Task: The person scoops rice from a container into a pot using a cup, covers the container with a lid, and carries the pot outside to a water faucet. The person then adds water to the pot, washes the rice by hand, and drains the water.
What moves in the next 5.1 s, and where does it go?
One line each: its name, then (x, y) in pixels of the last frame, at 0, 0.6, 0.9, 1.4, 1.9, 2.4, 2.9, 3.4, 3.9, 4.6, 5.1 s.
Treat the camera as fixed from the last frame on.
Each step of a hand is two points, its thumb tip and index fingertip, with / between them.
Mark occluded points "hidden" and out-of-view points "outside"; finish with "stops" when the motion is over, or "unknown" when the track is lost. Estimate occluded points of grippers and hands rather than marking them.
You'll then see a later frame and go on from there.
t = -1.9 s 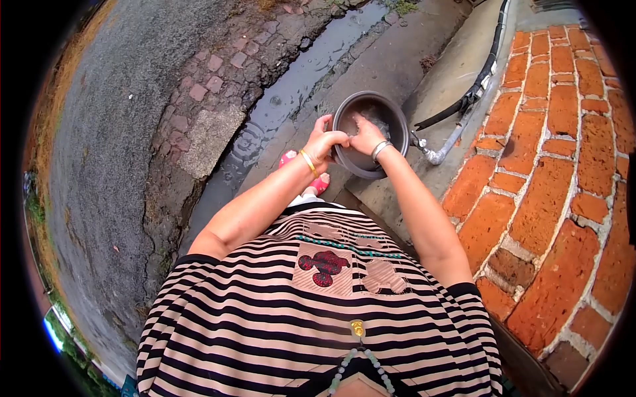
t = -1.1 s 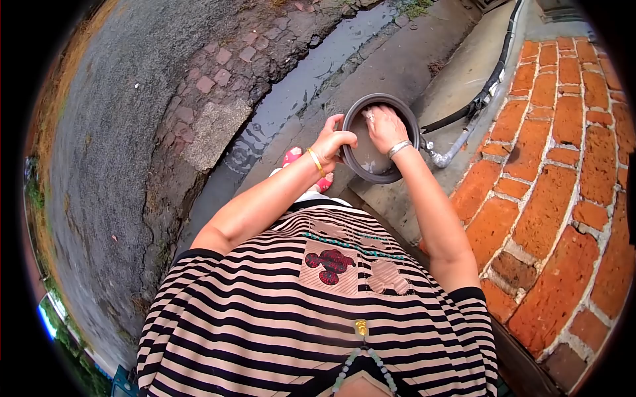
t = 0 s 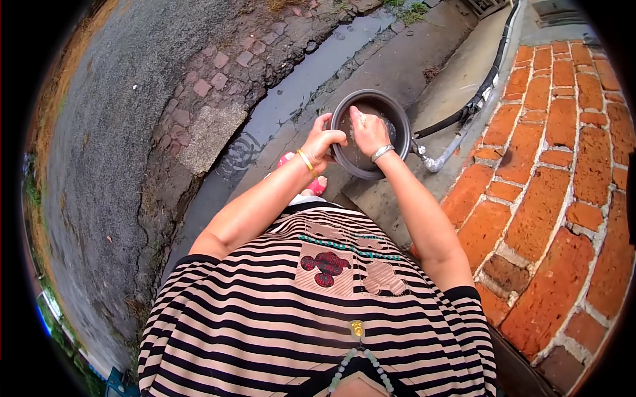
right hand: (351, 111)/(353, 123) (344, 135)/(350, 119) (342, 141)/(341, 143) (357, 119)/(365, 116) (340, 146)/(336, 141) (359, 104)/(362, 122) (350, 135)/(353, 124) (346, 119)/(344, 120) (351, 116)/(356, 115) (341, 139)/(342, 138) (359, 120)/(366, 125)

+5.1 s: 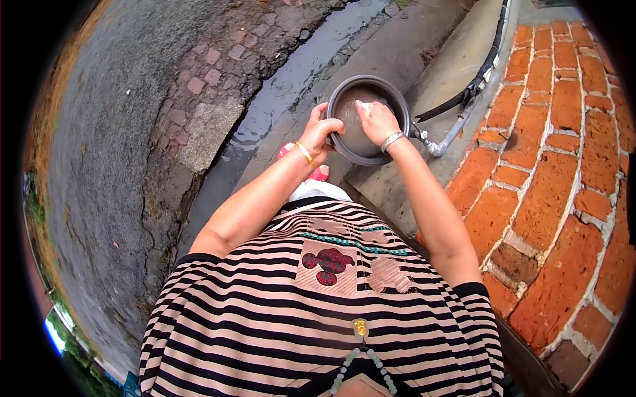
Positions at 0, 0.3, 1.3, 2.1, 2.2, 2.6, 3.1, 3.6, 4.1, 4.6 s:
gray metal rice pot: (369, 120) (370, 124) (369, 127) (358, 118) (352, 116) (327, 101) (304, 93) (262, 96) (245, 101) (242, 102)
left hand: (341, 127)/(329, 105) (344, 131)/(331, 109) (344, 132)/(330, 106) (334, 125)/(319, 102) (327, 124)/(314, 103) (305, 111)/(289, 94) (283, 103)/(268, 93) (250, 103)/(235, 105) (235, 103)/(222, 110) (234, 103)/(218, 114)
right hand: (357, 107)/(365, 112) (352, 122)/(361, 103) (364, 120)/(368, 113) (344, 109)/(350, 102) (339, 108)/(344, 99) (332, 87)/(321, 84) (291, 72)/(295, 67) (368, 83)/(371, 82) (385, 107)/(392, 96) (383, 116)/(381, 114)

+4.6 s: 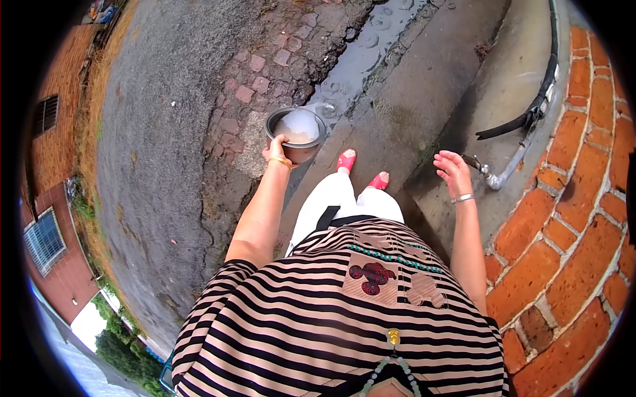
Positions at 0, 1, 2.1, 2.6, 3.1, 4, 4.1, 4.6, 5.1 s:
gray metal rice pot: (295, 133) (300, 137) (300, 136) (295, 135) (294, 135) (298, 130) (299, 130) (301, 129) (339, 127)
left hand: (287, 138)/(272, 145) (292, 139)/(272, 145) (295, 137)/(274, 142) (288, 133)/(269, 139) (289, 132)/(268, 138) (294, 127)/(275, 132) (294, 126)/(275, 130) (297, 123)/(274, 127) (318, 138)/(316, 132)
right hand: (444, 158)/(442, 153) (441, 169)/(438, 165) (441, 178)/(437, 174) (440, 177)/(437, 174) (441, 177)/(438, 173) (444, 178)/(441, 174) (444, 179)/(441, 175) (443, 184)/(440, 180) (438, 188)/(435, 184)

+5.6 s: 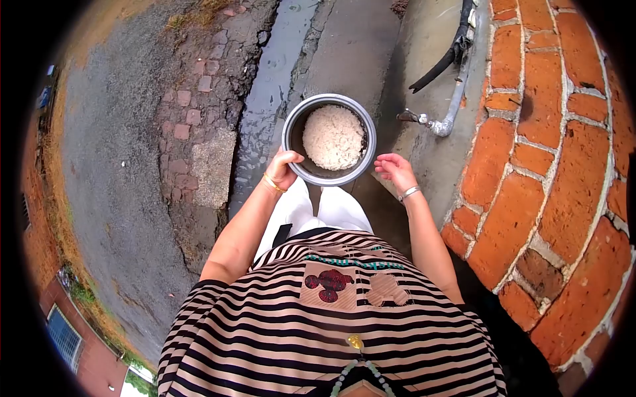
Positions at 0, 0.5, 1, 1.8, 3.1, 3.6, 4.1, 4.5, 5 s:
gray metal rice pot: (329, 140) (353, 124) (383, 127) (381, 123) (388, 115) (371, 126) (366, 137) (361, 139) (358, 141)
left hand: (293, 158)/(298, 150) (341, 130)/(320, 113) (379, 130)/(353, 113) (374, 125)/(351, 107) (372, 124)/(358, 107) (356, 134)/(343, 119) (343, 145)/(341, 120) (338, 151)/(333, 121) (334, 156)/(328, 126)
right hand: (384, 161)/(380, 157) (412, 117)/(415, 103) (404, 122)/(406, 115) (404, 123)/(406, 122) (402, 120)/(409, 115) (406, 107)/(416, 105) (397, 115)/(389, 121) (391, 111)/(367, 120) (355, 127)/(351, 128)

